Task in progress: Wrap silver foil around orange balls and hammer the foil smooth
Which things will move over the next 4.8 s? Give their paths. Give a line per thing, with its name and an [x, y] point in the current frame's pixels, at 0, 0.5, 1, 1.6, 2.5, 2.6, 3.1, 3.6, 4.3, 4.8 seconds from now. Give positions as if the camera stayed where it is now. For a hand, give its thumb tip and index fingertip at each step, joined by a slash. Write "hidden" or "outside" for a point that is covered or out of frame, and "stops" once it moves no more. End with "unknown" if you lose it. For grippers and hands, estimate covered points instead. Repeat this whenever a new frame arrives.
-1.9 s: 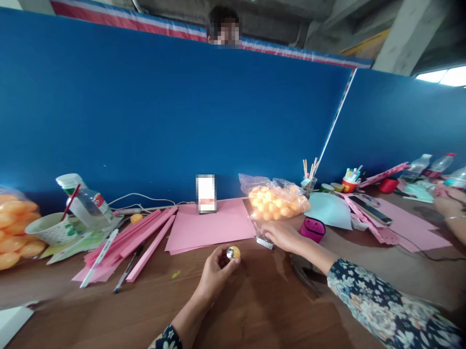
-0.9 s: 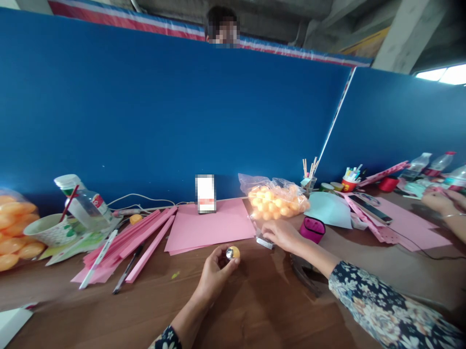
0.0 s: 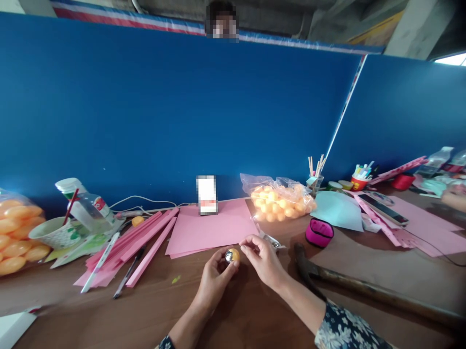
right hand: [244, 245]/[241, 247] [243, 250]/[245, 252] [245, 251]/[244, 255] [241, 254]/[241, 258] stops

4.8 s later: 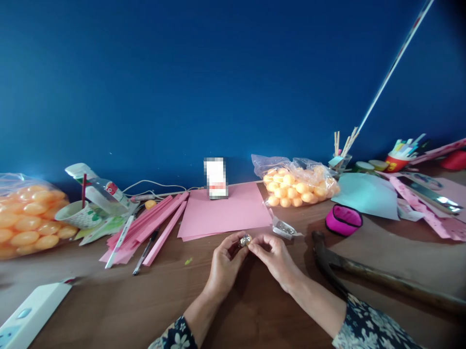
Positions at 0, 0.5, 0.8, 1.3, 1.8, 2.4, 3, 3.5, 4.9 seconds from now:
orange ball partly covered in silver: [245, 241] [245, 239] [246, 241] [246, 241] [245, 243] [246, 242] [246, 242] [247, 243] [251, 251]
claw hammer with wooden handle: [373, 274] [373, 274] [373, 274] [373, 274] [373, 274] [373, 274] [373, 274] [373, 274] [320, 315]
left hand: [248, 247]/[245, 233] [248, 246]/[244, 233] [249, 248]/[246, 235] [248, 247]/[245, 231] [245, 244]/[246, 233] [248, 247]/[246, 232] [249, 248]/[246, 233] [250, 247]/[244, 231] [257, 261]/[253, 238]
right hand: [252, 243]/[252, 247] [251, 241]/[252, 247] [251, 242]/[253, 247] [253, 238]/[253, 241] [251, 244]/[250, 237] [253, 243]/[248, 234] [252, 242]/[247, 234] [324, 257]/[316, 240] [285, 270]/[277, 268]

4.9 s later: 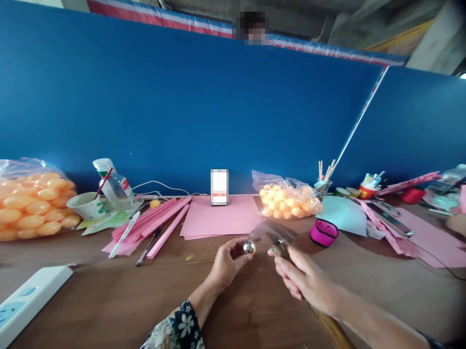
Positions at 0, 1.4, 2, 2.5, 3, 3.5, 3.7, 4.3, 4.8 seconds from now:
left hand: [254, 256]/[251, 238] [254, 255]/[251, 242] [254, 252]/[253, 248] [255, 254]/[253, 245] [254, 255]/[251, 240] stops

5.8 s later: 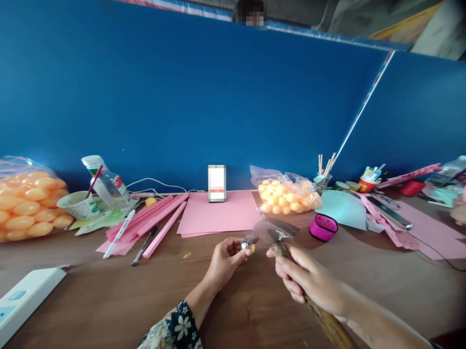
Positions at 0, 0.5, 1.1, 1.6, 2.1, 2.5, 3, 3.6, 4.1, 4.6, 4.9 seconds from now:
left hand: [252, 250]/[248, 245] [251, 249]/[247, 238] [251, 253]/[247, 235] [252, 255]/[247, 237] [251, 251]/[245, 233] [252, 254]/[247, 239] [253, 258]/[248, 240] [252, 257]/[246, 237] [252, 258]/[246, 241] [253, 256]/[249, 236] [251, 250]/[247, 234]

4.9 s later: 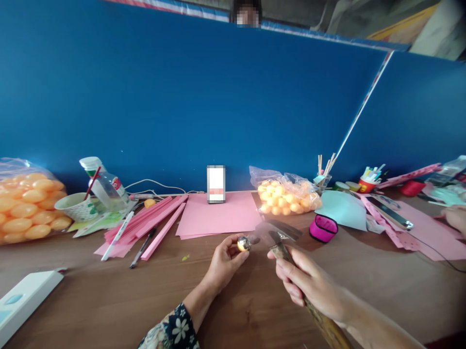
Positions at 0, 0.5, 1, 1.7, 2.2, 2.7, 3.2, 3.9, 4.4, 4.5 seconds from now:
claw hammer with wooden handle: [300, 288] [298, 290] [347, 279] [377, 290] [374, 287] [375, 279] stops
magenta fabric band with black trim: [323, 229] [323, 229] [323, 229] [323, 229] [323, 229] [323, 229] [322, 230] [318, 224] stops
right hand: [277, 257]/[271, 258] [273, 258]/[268, 260] [320, 265]/[309, 257] [326, 268]/[323, 267] [326, 266]/[316, 255] [316, 254]/[309, 243] [320, 234]/[316, 221] [324, 222]/[319, 225] [334, 219]/[322, 216] [336, 223]/[323, 221]

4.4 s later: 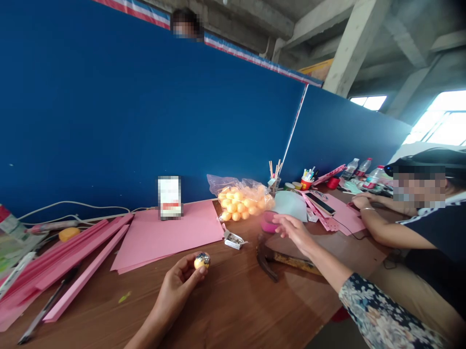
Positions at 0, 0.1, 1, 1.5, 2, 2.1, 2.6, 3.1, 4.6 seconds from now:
claw hammer with wooden handle: [303, 265] [303, 265] [306, 263] [301, 249] [296, 251] stops
right hand: [281, 218]/[273, 216] [283, 221]/[274, 221] [289, 261]/[280, 251] [283, 244]/[278, 246] [238, 234]/[232, 235] [238, 239]/[234, 241] [237, 237]/[235, 239] [238, 233]/[236, 235] [239, 239]/[232, 242]

